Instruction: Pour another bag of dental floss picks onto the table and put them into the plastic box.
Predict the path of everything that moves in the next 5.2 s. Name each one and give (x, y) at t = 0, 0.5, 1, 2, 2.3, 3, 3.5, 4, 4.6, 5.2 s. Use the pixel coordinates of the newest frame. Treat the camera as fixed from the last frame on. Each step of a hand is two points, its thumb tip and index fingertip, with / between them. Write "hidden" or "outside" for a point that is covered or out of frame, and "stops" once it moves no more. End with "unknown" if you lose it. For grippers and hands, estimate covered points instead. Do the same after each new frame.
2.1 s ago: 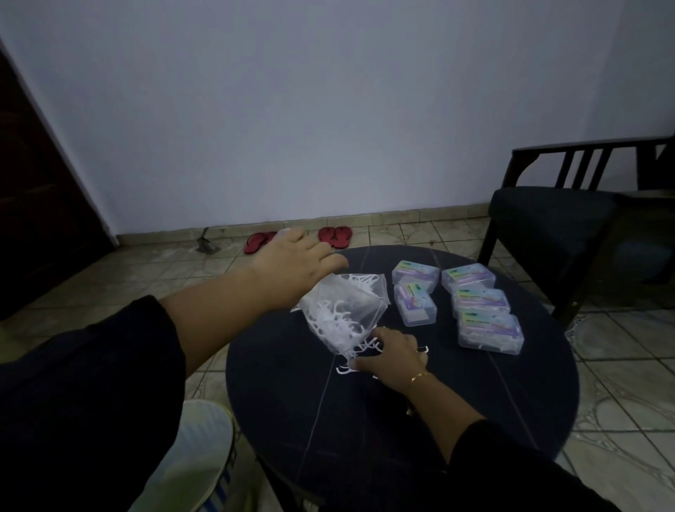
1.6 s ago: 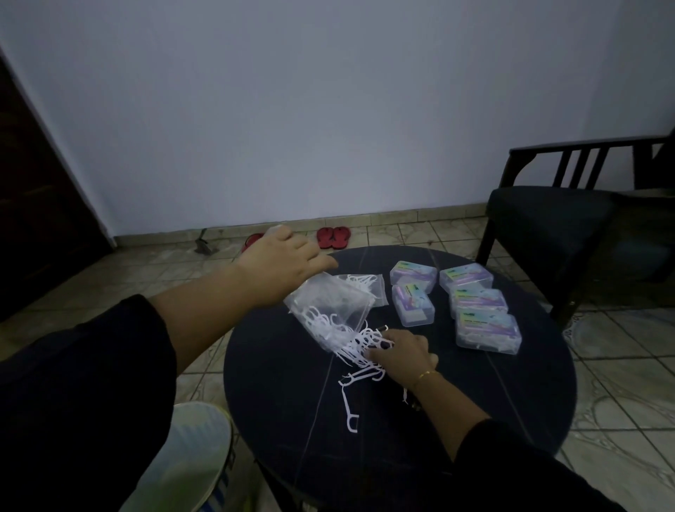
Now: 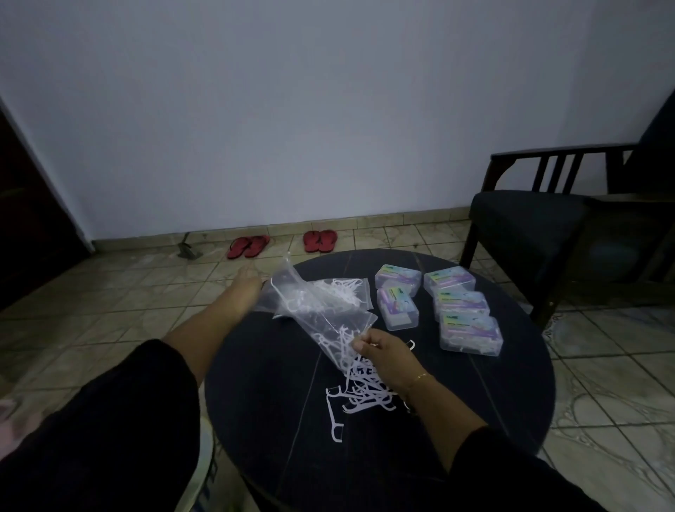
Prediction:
clear plastic zip bag: (320, 308) (326, 287) (317, 287) (312, 291) (308, 295) (313, 291) (316, 289) (296, 298) (283, 341) (264, 345)
left hand: (262, 280)/(256, 276) (282, 234)/(283, 256) (259, 233)/(272, 247) (243, 240)/(258, 249) (246, 249)/(256, 262) (261, 244)/(267, 261) (255, 240)/(265, 254) (236, 264)/(247, 274) (236, 323)/(219, 311) (309, 332)/(297, 304)
right hand: (352, 343)/(355, 354) (356, 332)/(356, 346) (342, 353)/(360, 332) (319, 353)/(329, 345) (333, 343)/(343, 356) (357, 348)/(344, 344) (362, 334)/(353, 344) (369, 348)/(354, 336) (340, 344)/(334, 325) (366, 324)/(368, 307)

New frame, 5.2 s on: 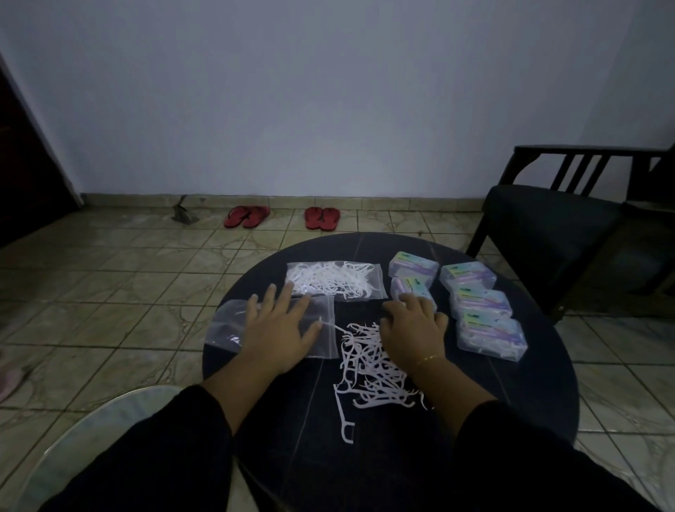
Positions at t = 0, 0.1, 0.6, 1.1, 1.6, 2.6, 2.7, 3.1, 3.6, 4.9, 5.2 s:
clear plastic box with labeled hinged lid: (412, 295) (412, 295) (415, 296) (472, 368) (478, 373) (479, 375) (480, 375) (480, 378) (482, 371) (486, 377) (486, 377)
left hand: (320, 318)/(308, 286) (340, 316)/(329, 284) (396, 331)/(385, 303) (472, 391)/(439, 316) (479, 384)/(441, 319) (473, 382)/(435, 325) (471, 381)/(433, 324) (480, 384)/(439, 324) (473, 377)/(436, 322) (354, 414)/(354, 380) (354, 407)/(343, 389)
right hand: (382, 314)/(384, 297) (391, 310)/(403, 288) (408, 310)/(421, 293) (481, 394)/(472, 343) (474, 388)/(470, 359) (476, 390)/(475, 357) (477, 387)/(474, 356) (480, 358)/(482, 341) (491, 319)/(487, 306) (378, 390)/(382, 365) (379, 388)/(384, 369)

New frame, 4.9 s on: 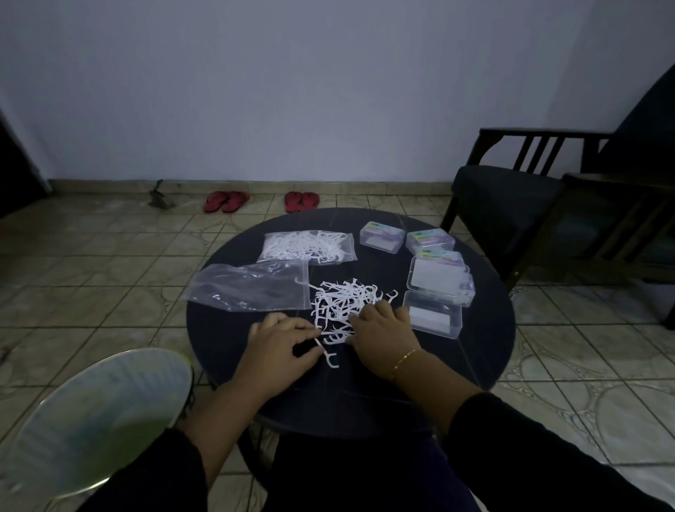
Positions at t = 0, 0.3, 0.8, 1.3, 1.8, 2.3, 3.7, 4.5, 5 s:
pile of white floss picks: (342, 306) (342, 306) (342, 306) (342, 306) (342, 306) (364, 308) (369, 313) (356, 304) (361, 306)
left hand: (323, 347)/(325, 325) (324, 346)/(315, 333) (323, 346)/(322, 323) (333, 339)/(332, 320) (368, 331)/(374, 306) (376, 338)/(376, 333) (382, 299)/(388, 294) (348, 319)/(363, 288) (355, 313)/(378, 291)
right hand: (346, 332)/(350, 314) (346, 331)/(352, 317) (346, 337)/(350, 328) (371, 329)/(380, 320) (428, 294)/(432, 291) (424, 304)/(423, 296) (434, 323)/(432, 311) (393, 326)/(397, 324) (401, 327)/(405, 319)

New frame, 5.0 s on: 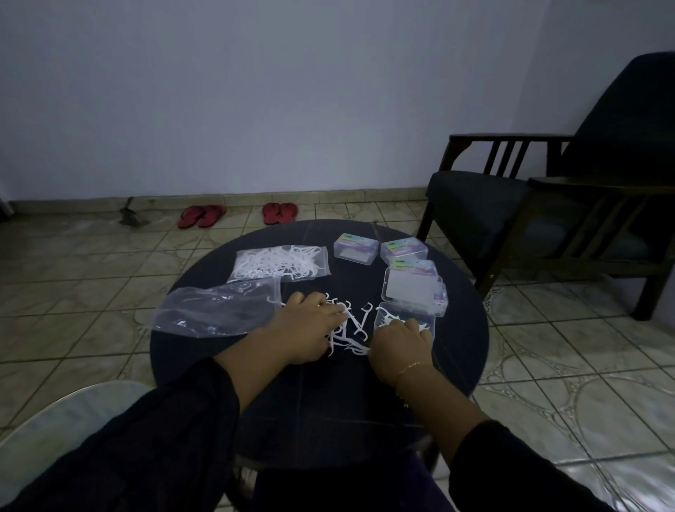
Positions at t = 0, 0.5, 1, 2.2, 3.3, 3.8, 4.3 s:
left hand: (329, 331)/(352, 307) (356, 326)/(372, 303) (362, 328)/(368, 316) (402, 314)/(394, 289) (308, 328)/(323, 306) (326, 333)/(323, 329) (329, 336)/(335, 323)
right hand: (375, 342)/(380, 333) (392, 332)/(403, 333) (403, 315)/(407, 310) (429, 315)/(427, 307) (380, 344)/(382, 344) (375, 326)/(380, 322) (403, 316)/(404, 310)

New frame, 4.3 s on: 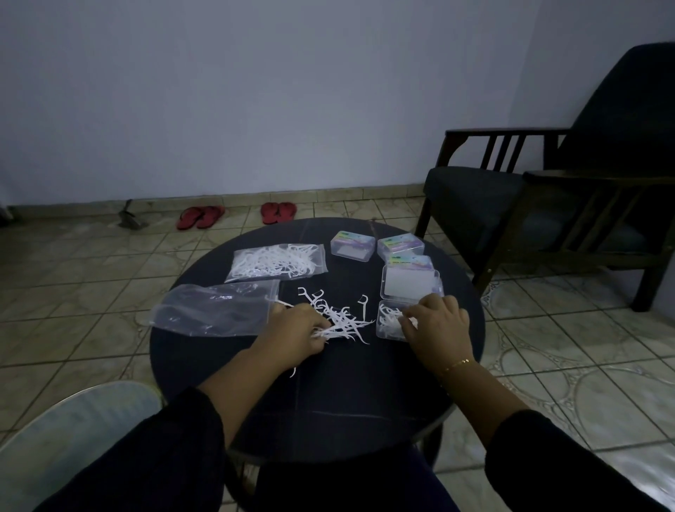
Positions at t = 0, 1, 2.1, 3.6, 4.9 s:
clear plastic box with labeled hinged lid: (404, 318) (420, 317) (412, 314) stops
left hand: (326, 332)/(332, 319) (407, 314)/(413, 291) (379, 321)/(376, 303) (367, 276)/(373, 270) (400, 302)/(407, 287)
right hand: (399, 311)/(400, 305) (439, 310)/(435, 301) (408, 312)/(407, 309) (400, 325)/(406, 306) (422, 312)/(433, 285)

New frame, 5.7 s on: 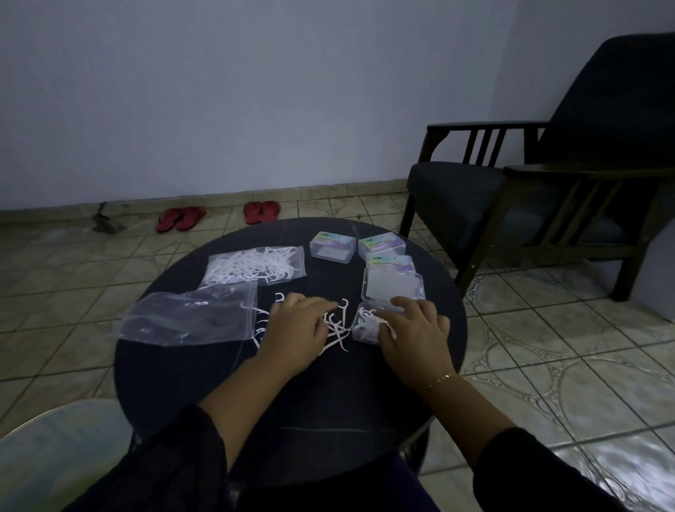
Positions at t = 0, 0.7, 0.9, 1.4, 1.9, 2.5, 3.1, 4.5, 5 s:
pile of white floss picks: (316, 327) (316, 327) (278, 321) (291, 320) (298, 322) (310, 329) (336, 319) (318, 325) (318, 325)
left hand: (321, 314)/(337, 295) (270, 359)/(282, 311) (275, 352)/(287, 302) (293, 326)/(298, 306) (299, 322)/(301, 319) (306, 320)/(300, 316) (347, 298)/(340, 292) (290, 311)/(314, 289) (299, 330)/(302, 302)
right hand: (379, 322)/(373, 303) (315, 345)/(325, 294) (313, 338)/(313, 305) (320, 326)/(318, 304) (328, 329)/(333, 322) (346, 307)/(357, 306) (388, 317)/(385, 313) (355, 321)/(360, 313) (306, 340)/(333, 303)

